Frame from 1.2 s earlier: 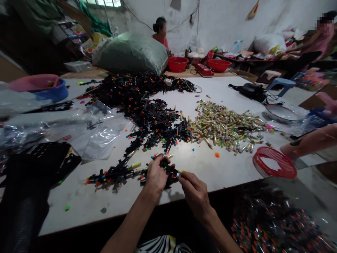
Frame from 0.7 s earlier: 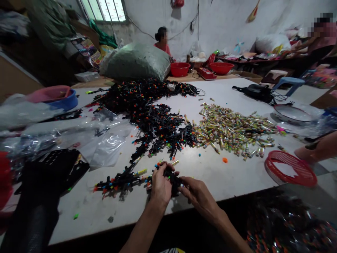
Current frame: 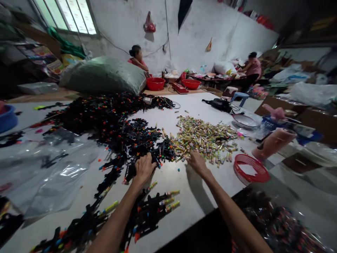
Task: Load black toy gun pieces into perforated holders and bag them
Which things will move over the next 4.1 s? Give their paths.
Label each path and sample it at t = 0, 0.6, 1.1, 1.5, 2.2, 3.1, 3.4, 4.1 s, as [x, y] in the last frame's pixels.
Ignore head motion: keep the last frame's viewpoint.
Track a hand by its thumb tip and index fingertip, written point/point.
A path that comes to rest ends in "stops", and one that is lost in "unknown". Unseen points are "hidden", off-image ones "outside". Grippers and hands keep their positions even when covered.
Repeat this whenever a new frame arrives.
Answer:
black toy gun: [152, 162] [163, 184] [165, 195] [165, 199] hidden hidden hidden hidden
black toy gun: hidden hidden hidden hidden [153, 157] [159, 190] [158, 181] [150, 194]
gold and green tube cap: hidden [178, 177] [177, 188] [177, 194] hidden hidden hidden hidden
gold and green tube cap: hidden hidden hidden hidden hidden [174, 184] [172, 188] [169, 195]
left hand: [156, 163]/[154, 159] [168, 183]/[172, 182] [172, 194]/[172, 200] [173, 200]/[173, 203] [155, 158]/[156, 155] [167, 188]/[164, 188] [160, 173]/[156, 170] [167, 194]/[166, 191]
right hand: [187, 160]/[186, 158] [181, 174]/[183, 172] [179, 182]/[180, 184] [177, 188]/[181, 195] [198, 152]/[197, 153] [179, 181]/[176, 184] [167, 194]/[167, 192] [174, 193]/[170, 192]

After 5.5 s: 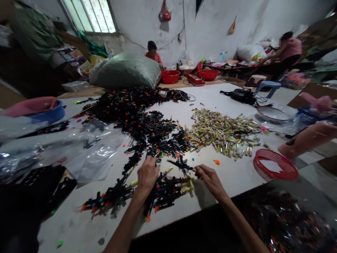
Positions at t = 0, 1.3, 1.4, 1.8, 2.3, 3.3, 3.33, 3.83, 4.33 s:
black toy gun: [152, 157] [164, 170] [164, 171] [165, 170] [166, 170] hidden hidden hidden hidden
black toy gun: hidden hidden hidden hidden hidden [166, 145] [166, 146] [182, 171] [181, 182]
gold and green tube cap: hidden hidden hidden hidden hidden hidden hidden [194, 168] [190, 183]
left hand: [161, 166]/[162, 162] [174, 172]/[167, 165] [175, 172]/[168, 164] [176, 171]/[169, 165] [175, 170]/[170, 167] [166, 148]/[165, 148] [167, 148]/[166, 149] [188, 176]/[192, 178] [186, 186]/[187, 193]
right hand: [194, 168]/[191, 174] [189, 173]/[182, 175] [190, 175]/[182, 176] [189, 178]/[184, 175] [185, 183]/[180, 180] [220, 146]/[218, 142] [220, 146]/[217, 144] [196, 165]/[194, 161] [192, 183]/[188, 181]

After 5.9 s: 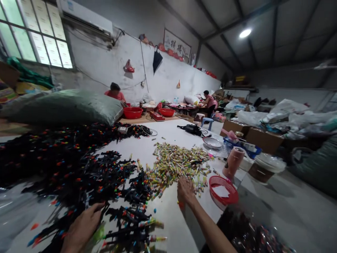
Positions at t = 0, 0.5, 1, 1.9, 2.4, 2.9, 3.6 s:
black toy gun: [102, 209] [131, 235] outside hidden hidden hidden hidden
black toy gun: hidden hidden hidden hidden [89, 213] [106, 232] outside
gold and green tube cap: hidden [158, 216] [151, 247] hidden hidden hidden hidden
gold and green tube cap: hidden hidden hidden hidden hidden [149, 252] outside
left hand: [98, 212]/[104, 208] [134, 241]/[138, 239] outside [105, 217]/[105, 213] [92, 212]/[95, 208] unknown
right hand: [179, 186]/[176, 181] [158, 222]/[158, 224] outside/[148, 252] [154, 234]/[148, 229] [158, 241]/[149, 232] [155, 249]/[148, 237] outside

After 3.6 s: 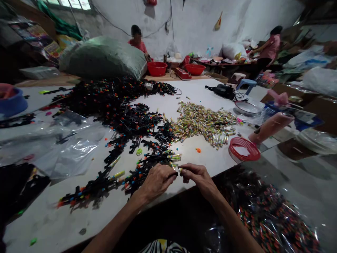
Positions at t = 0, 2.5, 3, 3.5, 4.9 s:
black toy gun: hidden hidden [146, 149] [150, 155] [148, 158]
gold and green tube cap: hidden hidden [183, 149] [169, 157] [163, 166]
right hand: [182, 170]/[176, 168] [183, 143]/[181, 141] [180, 152]/[182, 148] [171, 158]/[167, 158] [163, 167]/[160, 164]

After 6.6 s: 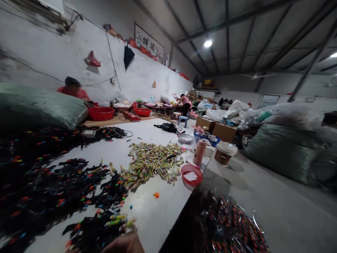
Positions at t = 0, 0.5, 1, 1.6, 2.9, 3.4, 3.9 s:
gold and green tube cap: hidden hidden hidden hidden hidden [128, 188] [97, 247]
right hand: outside outside outside outside [140, 195]/[137, 193] [126, 192]/[125, 189] [96, 251]/[95, 248]

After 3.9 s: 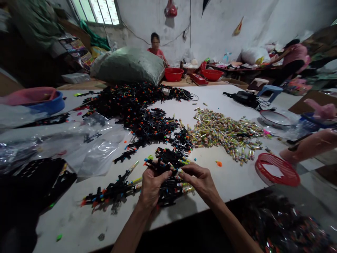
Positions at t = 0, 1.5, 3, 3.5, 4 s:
black toy gun: hidden [134, 143] [170, 173] [170, 177] [171, 180]
left hand: [172, 171]/[165, 166] [137, 146]/[135, 144] [177, 173]/[175, 169] unknown
right hand: [181, 174]/[179, 171] [204, 145]/[201, 144] [188, 179]/[182, 173] [181, 180]/[184, 181] [187, 179]/[184, 178]

